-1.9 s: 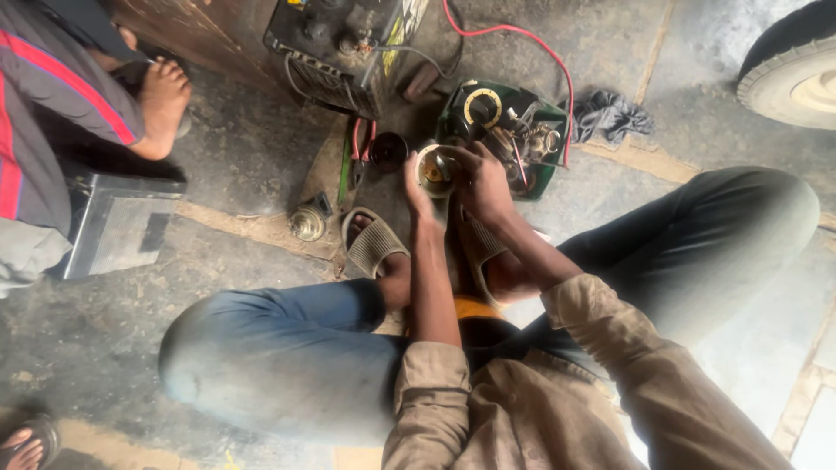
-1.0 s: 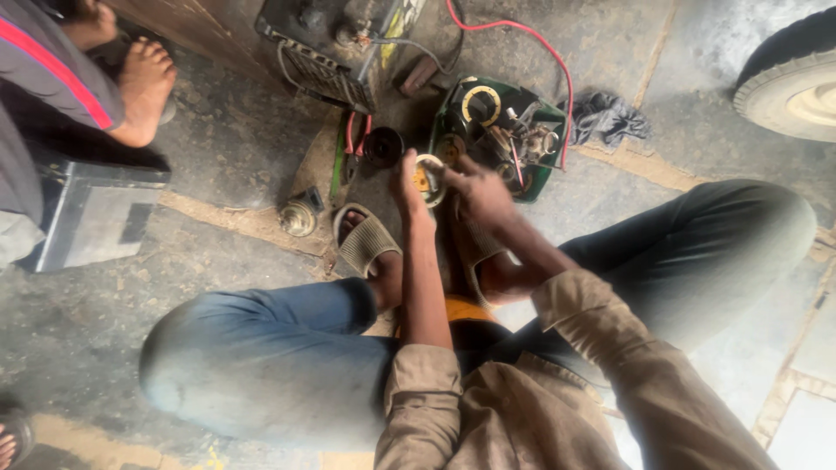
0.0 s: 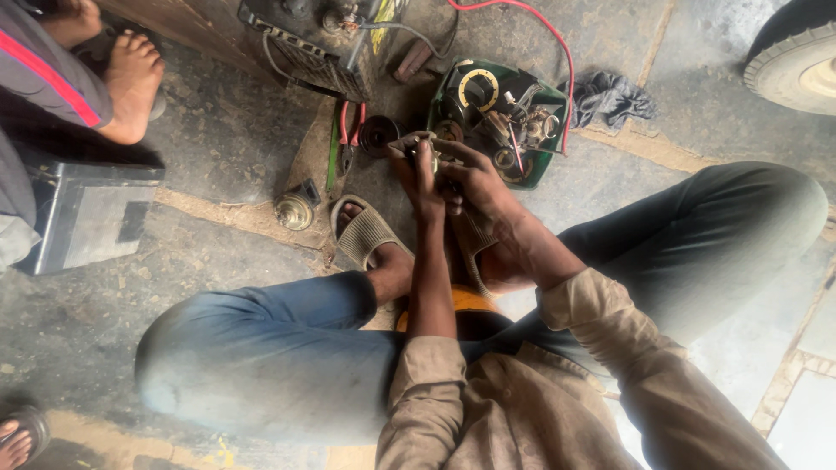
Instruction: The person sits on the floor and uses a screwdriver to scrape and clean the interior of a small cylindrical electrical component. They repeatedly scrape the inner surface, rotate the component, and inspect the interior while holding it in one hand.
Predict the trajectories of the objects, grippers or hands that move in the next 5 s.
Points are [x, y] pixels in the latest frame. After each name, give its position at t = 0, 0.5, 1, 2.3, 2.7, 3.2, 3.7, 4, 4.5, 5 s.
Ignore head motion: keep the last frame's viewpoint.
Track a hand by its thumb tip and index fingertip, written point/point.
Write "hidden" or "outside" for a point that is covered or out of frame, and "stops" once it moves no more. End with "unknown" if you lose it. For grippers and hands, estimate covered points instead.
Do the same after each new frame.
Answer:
small round metal housing: [426, 155] [414, 156] [418, 160] [418, 167] [414, 169] [406, 178] [414, 174] stops
left hand: [422, 144]/[417, 137] [386, 138]/[391, 133] [394, 141]/[400, 140] [406, 152]/[402, 142] [414, 152]/[405, 149] [377, 160]/[404, 154] [407, 159]/[402, 156] [394, 156]/[401, 154] [399, 154]/[400, 151] [410, 155]/[405, 154]
right hand: [443, 169]/[433, 146] [450, 169]/[429, 126] [450, 180]/[424, 140] [431, 177]/[425, 155] [429, 180]/[424, 165] [441, 194]/[427, 155] [432, 170]/[423, 163] [442, 184]/[422, 159] [430, 179]/[423, 154] [436, 171]/[427, 144]

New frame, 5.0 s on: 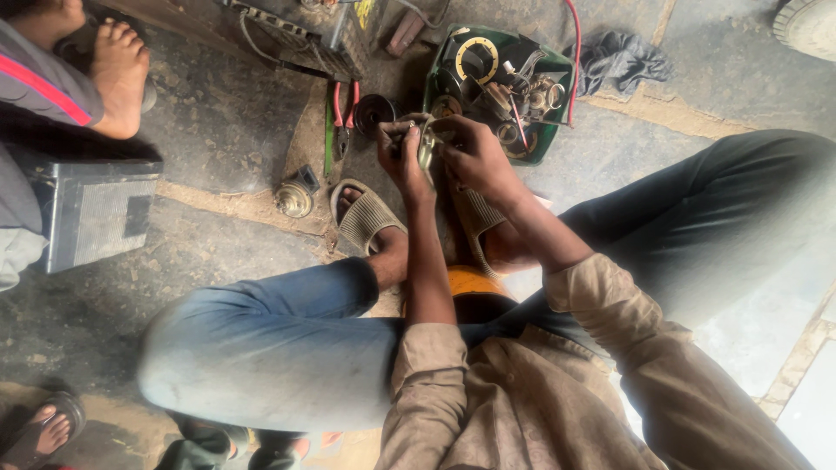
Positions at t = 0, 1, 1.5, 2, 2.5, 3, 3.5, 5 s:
small round metal housing: [422, 146] [424, 142] [420, 152] [420, 158] [423, 167] [424, 168] [423, 165] [423, 157]
left hand: [414, 129]/[408, 129] [408, 120]/[411, 120] [396, 122]/[416, 117] [400, 131]/[425, 120] [402, 141]/[425, 131] [403, 145]/[423, 137] [401, 142]/[421, 135] [398, 128]/[413, 128]
right hand: [440, 145]/[430, 118] [447, 155]/[437, 130] [425, 140]/[442, 121] [419, 148]/[424, 135] [421, 152]/[425, 152] [418, 155]/[423, 156] [422, 152]/[417, 149] [416, 137]/[420, 132]

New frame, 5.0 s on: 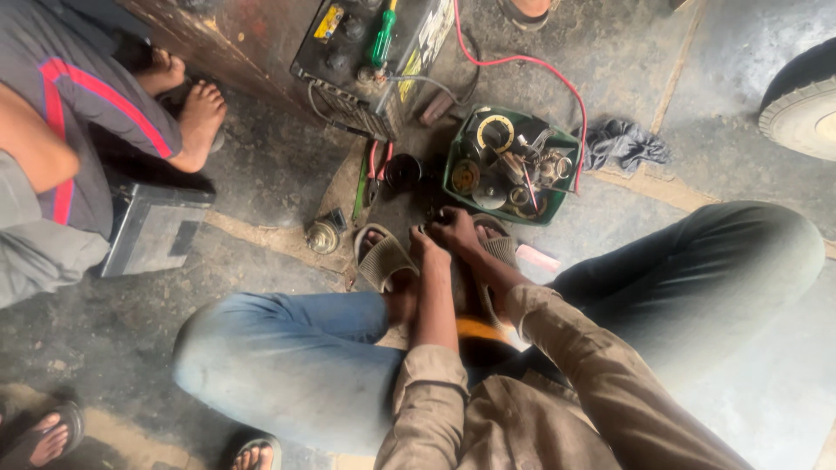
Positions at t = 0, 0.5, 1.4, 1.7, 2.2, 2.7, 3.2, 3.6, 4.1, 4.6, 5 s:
small round metal housing: [430, 235] [434, 229] [433, 189] [439, 175] [450, 167] [431, 166] [421, 168] [418, 168] [412, 168] [404, 166] [402, 165]
green and yellow screwdriver: [388, 20] [388, 20] [471, 65] [495, 78] [491, 199] [486, 203] [478, 210] [476, 210] [476, 212] [462, 204] [466, 210]
left hand: [410, 209]/[424, 210] [407, 198]/[422, 199] [407, 172]/[426, 171] [419, 169]/[435, 158] [441, 171]/[451, 160] [437, 170]/[434, 156] [429, 170]/[419, 158] [427, 172]/[416, 159] [424, 173]/[412, 157] [413, 176]/[403, 159] [412, 177]/[393, 158]
right hand: [424, 218]/[429, 213] [455, 227]/[461, 216] unknown

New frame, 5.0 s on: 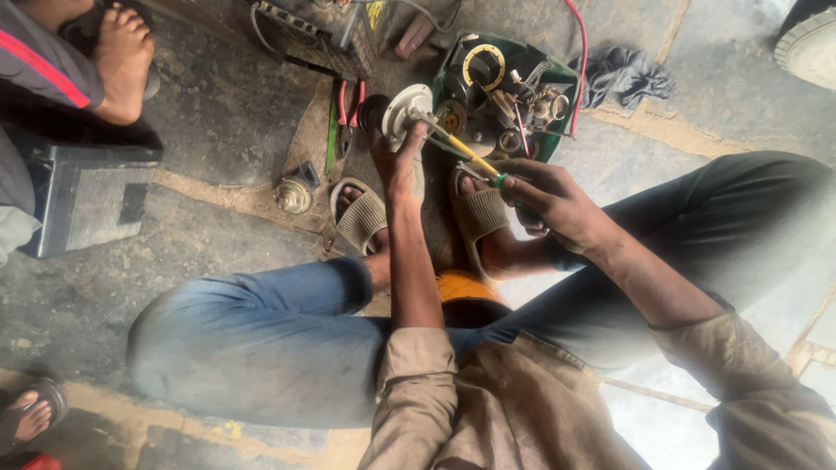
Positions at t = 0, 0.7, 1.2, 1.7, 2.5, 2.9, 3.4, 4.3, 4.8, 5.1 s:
small round metal housing: [408, 114] [404, 113] [409, 112] [371, 108] [366, 123] [380, 115] [395, 112] [396, 118] [390, 124] [389, 126]
green and yellow screwdriver: [485, 166] [485, 167] [485, 155] [488, 156] [430, 14] [448, 187] [455, 194] [462, 199] [456, 207] [455, 213]
left hand: [420, 127]/[397, 106] [419, 128]/[395, 105] [424, 125]/[404, 107] [378, 117]/[356, 109] [366, 120]/[347, 117] [367, 120]/[359, 107] [393, 121]/[378, 104] [395, 132]/[375, 109] [389, 138]/[376, 111] [387, 138]/[372, 114]
right hand: [506, 182]/[490, 170] [508, 184]/[492, 172] [509, 192]/[495, 156] [504, 175]/[492, 160] [446, 53]/[446, 21] [463, 205]/[460, 184] [474, 208]/[463, 190] [487, 207]/[463, 213] [481, 216]/[465, 225] [481, 222]/[468, 232]

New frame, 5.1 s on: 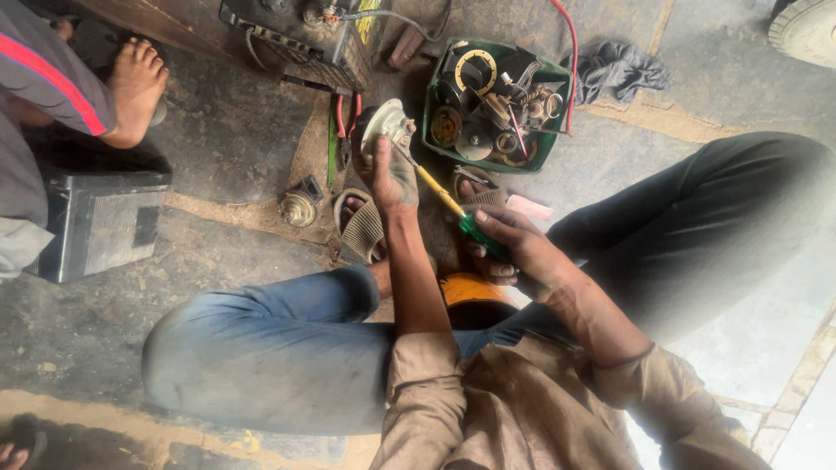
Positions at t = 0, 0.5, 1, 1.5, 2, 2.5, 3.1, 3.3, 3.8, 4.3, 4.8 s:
small round metal housing: [385, 128] [368, 137] [363, 140] [381, 133] [402, 129] [404, 129] [405, 126] [403, 128] [402, 124] [396, 123] [389, 127]
green and yellow screwdriver: [455, 208] [441, 225] [438, 231] [449, 219] [473, 215] [473, 214] [477, 190] [480, 201] [473, 204] [469, 190] [459, 194]
left hand: [384, 140]/[368, 118] [362, 157]/[351, 135] [353, 161]/[352, 136] [361, 144]/[366, 125] [386, 144]/[381, 129] [391, 140]/[395, 121] [395, 132]/[389, 132] [389, 134]/[382, 131] [391, 129]/[383, 124] [387, 129]/[380, 129] [376, 132]/[369, 131]
right hand: [480, 215]/[469, 226] [471, 238]/[444, 222] [464, 247]/[440, 227] [466, 239]/[447, 204] [504, 227]/[487, 208] [504, 239]/[490, 222] [504, 219]/[503, 196] [506, 213]/[497, 211] [503, 215]/[494, 220] [491, 229]/[481, 202] [496, 248]/[493, 213]

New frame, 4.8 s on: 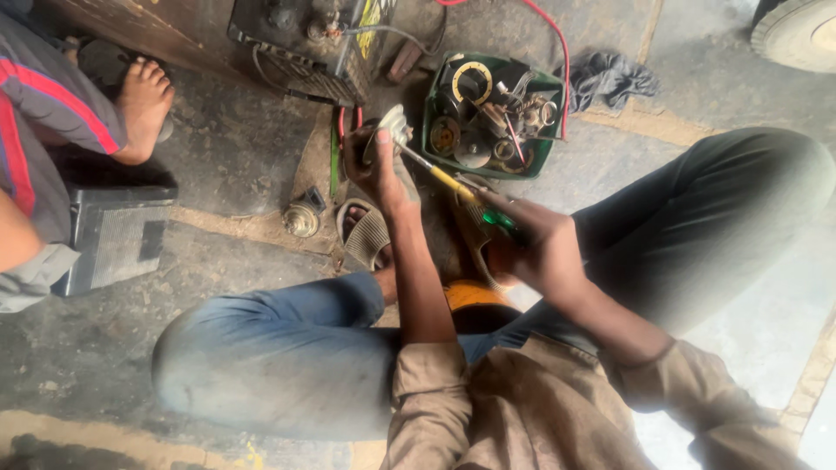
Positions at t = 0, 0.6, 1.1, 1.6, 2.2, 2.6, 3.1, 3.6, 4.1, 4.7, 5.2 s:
green and yellow screwdriver: [464, 192] [472, 199] [476, 191] [471, 190] [478, 188] [477, 187] [478, 173] [481, 174] [470, 181] stops
left hand: [380, 135]/[372, 136] [381, 135]/[370, 134] [385, 136]/[374, 133] [377, 139]/[360, 134] [384, 135]/[376, 136] [382, 134]/[374, 131] [390, 129]/[383, 125] [409, 137]/[400, 130] [395, 145]/[388, 137] stops
right hand: [502, 244]/[498, 210] [499, 216]/[493, 205] [504, 228]/[496, 209] [498, 214]/[498, 198] [497, 206]/[497, 196] [490, 213]/[489, 190] [490, 190]/[499, 172] [489, 190]/[491, 173] [470, 194]/[481, 187] stops

